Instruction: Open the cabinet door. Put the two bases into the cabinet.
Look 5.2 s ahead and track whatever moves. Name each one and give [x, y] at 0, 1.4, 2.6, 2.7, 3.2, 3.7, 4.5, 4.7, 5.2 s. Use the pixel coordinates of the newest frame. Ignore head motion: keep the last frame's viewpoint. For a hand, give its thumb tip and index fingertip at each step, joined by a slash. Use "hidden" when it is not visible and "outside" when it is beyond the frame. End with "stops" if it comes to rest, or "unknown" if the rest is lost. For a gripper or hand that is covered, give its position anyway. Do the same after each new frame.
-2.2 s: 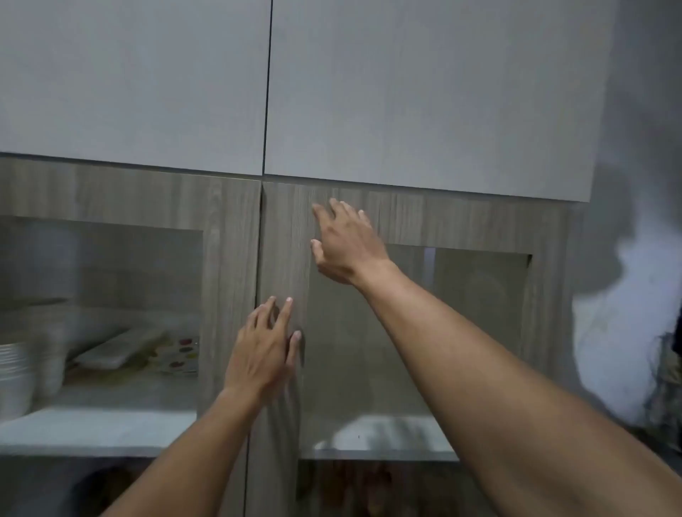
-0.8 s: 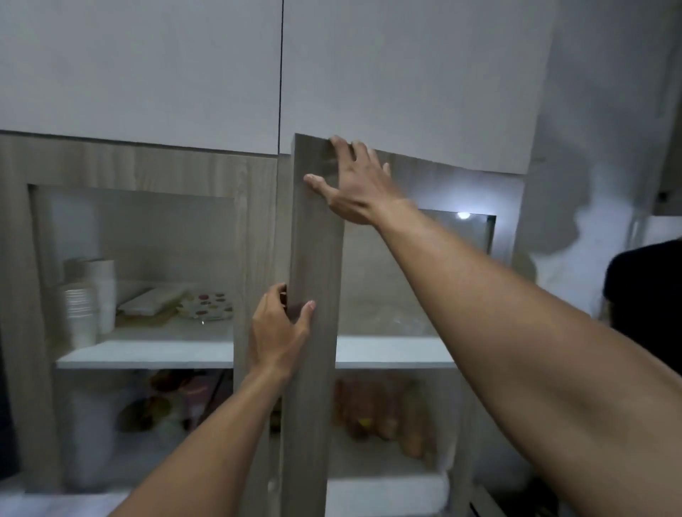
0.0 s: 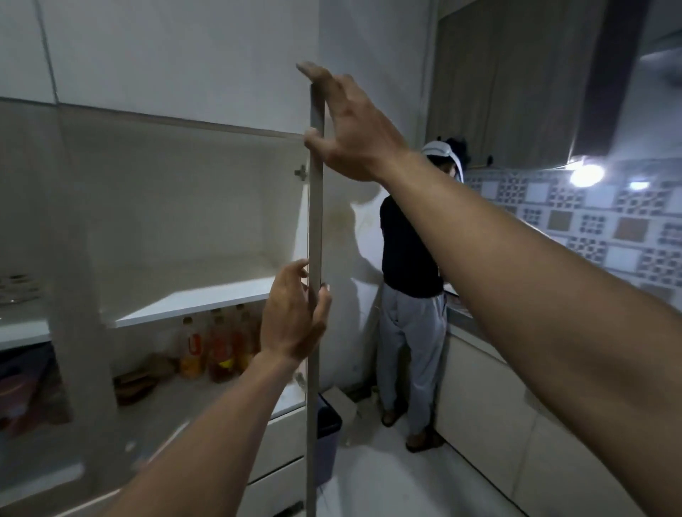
glass-panel cabinet door: [315, 309] [399, 291] [321, 286] stops
left hand: [325, 286]/[308, 266] [512, 257]/[474, 220] [83, 331]/[49, 305] [26, 352]/outside outside outside outside outside outside
right hand: [305, 132]/[305, 72] [511, 165]/[508, 136] [135, 280]/[126, 247] [85, 296]/[74, 261] outside outside outside outside outside

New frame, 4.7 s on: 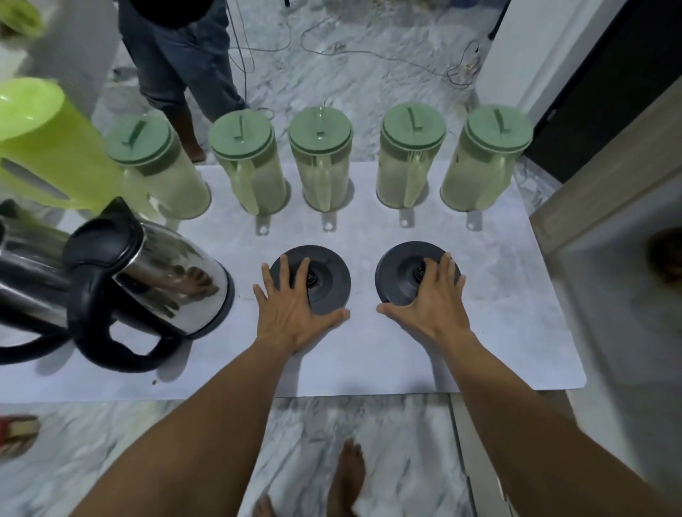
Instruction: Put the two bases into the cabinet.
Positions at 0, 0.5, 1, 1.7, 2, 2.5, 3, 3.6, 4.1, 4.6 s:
round black kettle base: [311, 278] [312, 280] [313, 279] [318, 271] [322, 262] [333, 226] [531, 282] hidden hidden hidden
round black kettle base: [416, 274] [415, 276] [411, 274] [427, 272] [444, 267] [519, 272] hidden hidden hidden hidden
left hand: [348, 309]/[305, 258] [344, 315]/[305, 264] [345, 316]/[304, 268] [350, 309]/[311, 261] [353, 304]/[313, 248] [362, 298]/[331, 198] [523, 458]/[525, 199] unknown
right hand: [378, 305]/[428, 260] [384, 309]/[433, 265] [384, 310]/[422, 263] [401, 310]/[436, 265] [407, 303]/[452, 259] [447, 315]/[542, 259] unknown

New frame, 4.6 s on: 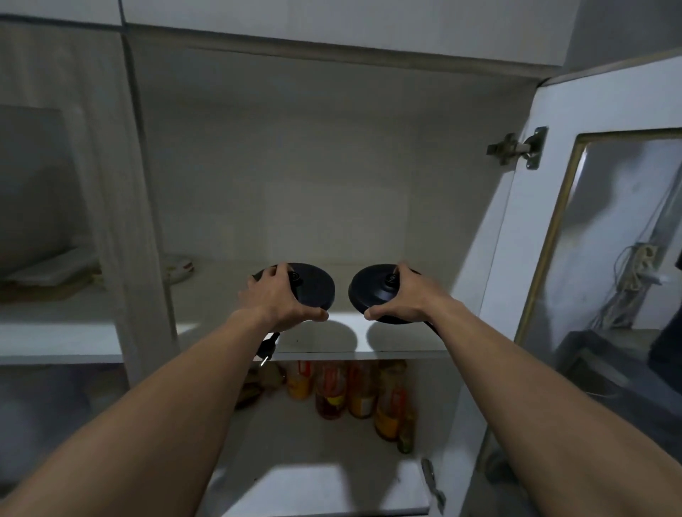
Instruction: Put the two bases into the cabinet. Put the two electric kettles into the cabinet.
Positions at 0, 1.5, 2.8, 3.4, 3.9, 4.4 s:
round black kettle base: [296, 288] [319, 272] [313, 285] stops
round black kettle base: [387, 291] [370, 274] [373, 279] stops
left hand: [330, 315]/[292, 275] [341, 278]/[314, 264] [217, 307]/[181, 280] unknown
right hand: [363, 315]/[393, 274] [352, 279]/[374, 271] [254, 293]/[284, 258] unknown

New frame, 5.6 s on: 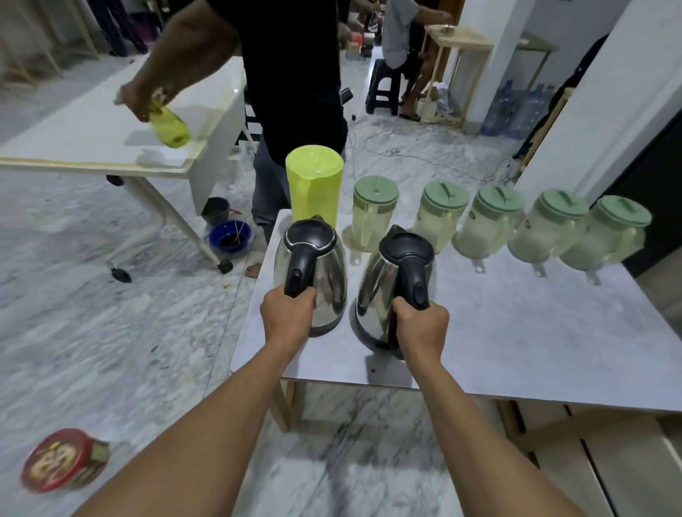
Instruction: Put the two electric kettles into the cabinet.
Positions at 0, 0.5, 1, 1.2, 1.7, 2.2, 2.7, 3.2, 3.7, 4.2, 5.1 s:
steel electric kettle: [311, 275] [345, 234] [577, 155] outside hidden hidden hidden hidden hidden hidden hidden
steel electric kettle: [396, 288] [520, 305] hidden hidden hidden hidden hidden hidden hidden hidden hidden
left hand: [312, 295]/[308, 304] [346, 233]/[339, 257] [626, 101]/[590, 150] outside unknown
right hand: [396, 305]/[406, 319] [490, 283]/[496, 305] outside unknown

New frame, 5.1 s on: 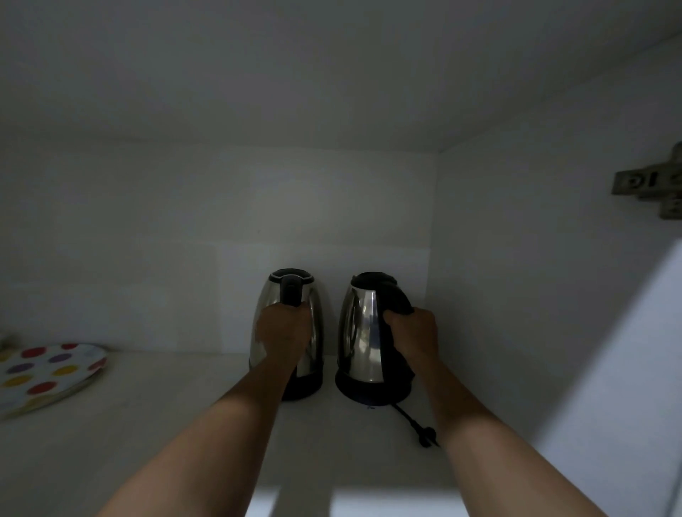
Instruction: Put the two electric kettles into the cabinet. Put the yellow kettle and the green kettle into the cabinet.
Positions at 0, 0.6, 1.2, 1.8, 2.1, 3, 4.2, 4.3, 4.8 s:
left hand: [302, 302]/[302, 320] [324, 300]/[315, 314] [319, 295]/[293, 283] [127, 381]/[118, 319] unknown
right hand: [386, 316]/[390, 327] [398, 314]/[420, 321] [383, 300]/[413, 275] [229, 365]/[277, 318] outside unknown

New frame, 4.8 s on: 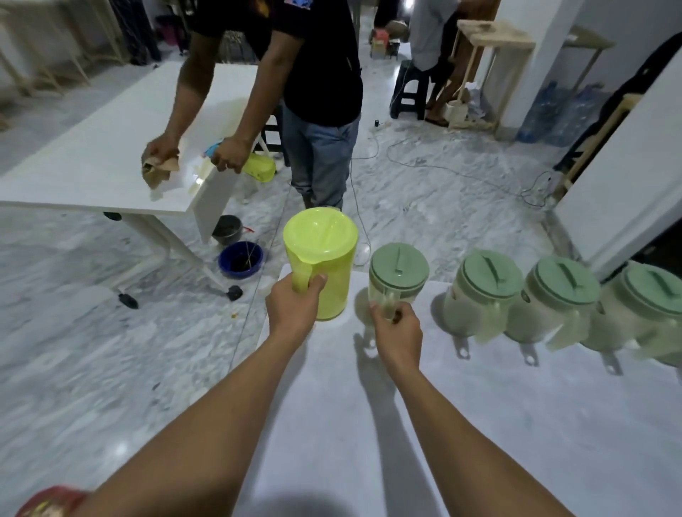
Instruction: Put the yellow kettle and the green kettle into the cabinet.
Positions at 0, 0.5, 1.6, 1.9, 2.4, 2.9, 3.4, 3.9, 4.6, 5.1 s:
yellow plastic pitcher: [321, 261] [316, 269] outside hidden hidden hidden hidden hidden hidden hidden
left hand: [321, 273]/[317, 286] [309, 250]/[312, 271] unknown
right hand: [376, 303]/[381, 311] [387, 294]/[389, 299] unknown

